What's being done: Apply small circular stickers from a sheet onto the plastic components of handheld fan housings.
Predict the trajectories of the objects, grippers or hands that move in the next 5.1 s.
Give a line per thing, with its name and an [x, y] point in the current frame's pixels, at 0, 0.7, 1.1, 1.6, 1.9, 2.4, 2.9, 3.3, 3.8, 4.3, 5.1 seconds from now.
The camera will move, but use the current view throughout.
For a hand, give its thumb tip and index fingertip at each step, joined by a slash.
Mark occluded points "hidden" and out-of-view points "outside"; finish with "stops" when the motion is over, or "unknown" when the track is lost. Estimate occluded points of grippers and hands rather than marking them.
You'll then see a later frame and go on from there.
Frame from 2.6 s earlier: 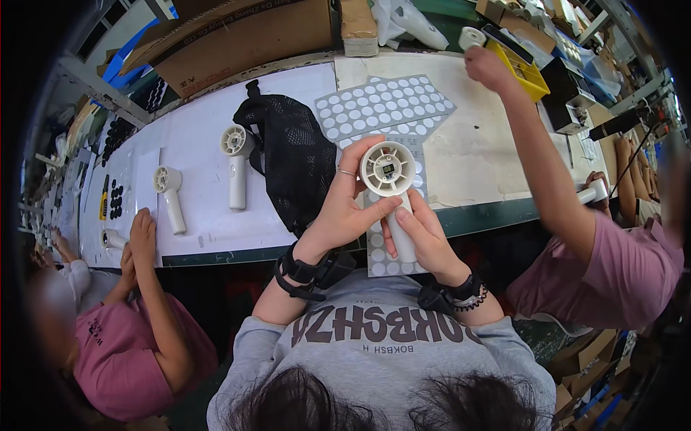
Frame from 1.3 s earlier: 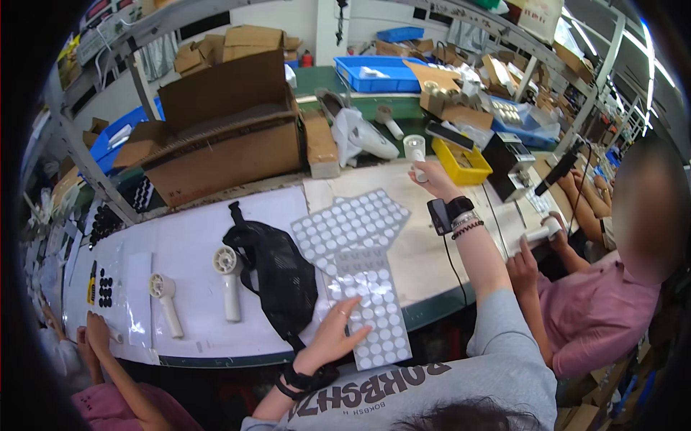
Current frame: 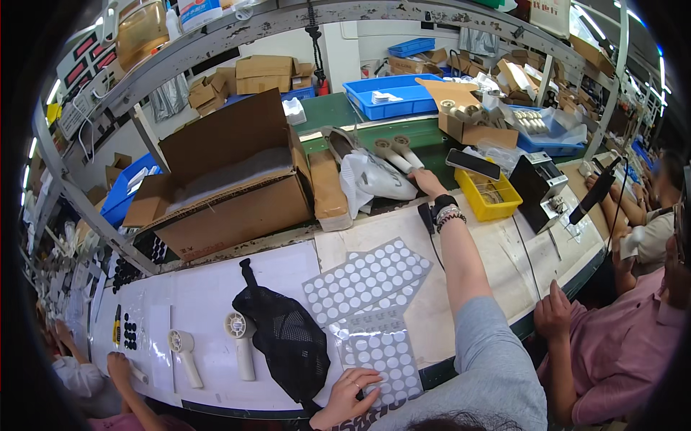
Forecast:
right hand: [411, 171]/[411, 175] [419, 340]/[413, 326] [425, 342]/[423, 337] [423, 341]/[420, 337] [423, 342]/[420, 339] [424, 345]/[422, 342] stops

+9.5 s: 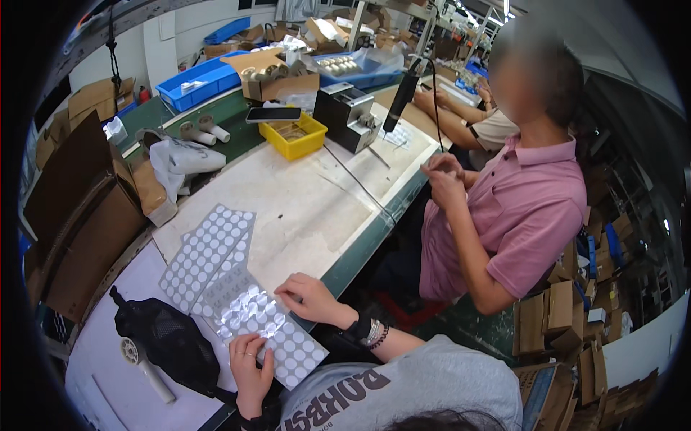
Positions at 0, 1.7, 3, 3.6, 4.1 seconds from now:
right hand: [284, 297]/[280, 293] [396, 379]/[388, 371] [371, 374]/[368, 369] [363, 352]/[369, 347] [348, 315]/[343, 312]

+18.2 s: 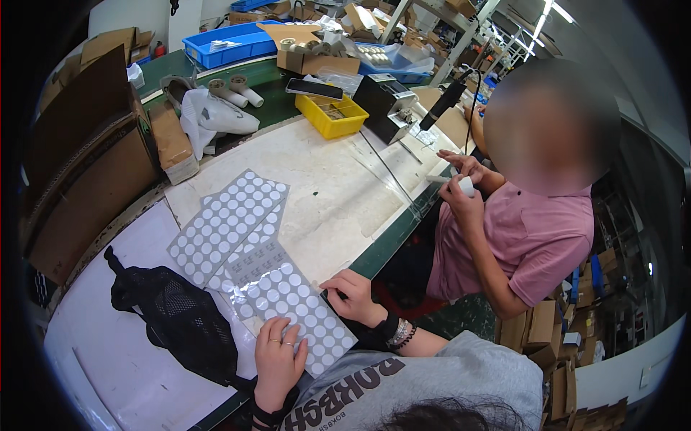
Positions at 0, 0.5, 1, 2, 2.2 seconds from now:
right hand: [331, 286]/[325, 285] [332, 286]/[326, 285] [335, 284]/[330, 283] [327, 349]/[296, 314] [333, 342]/[310, 316]

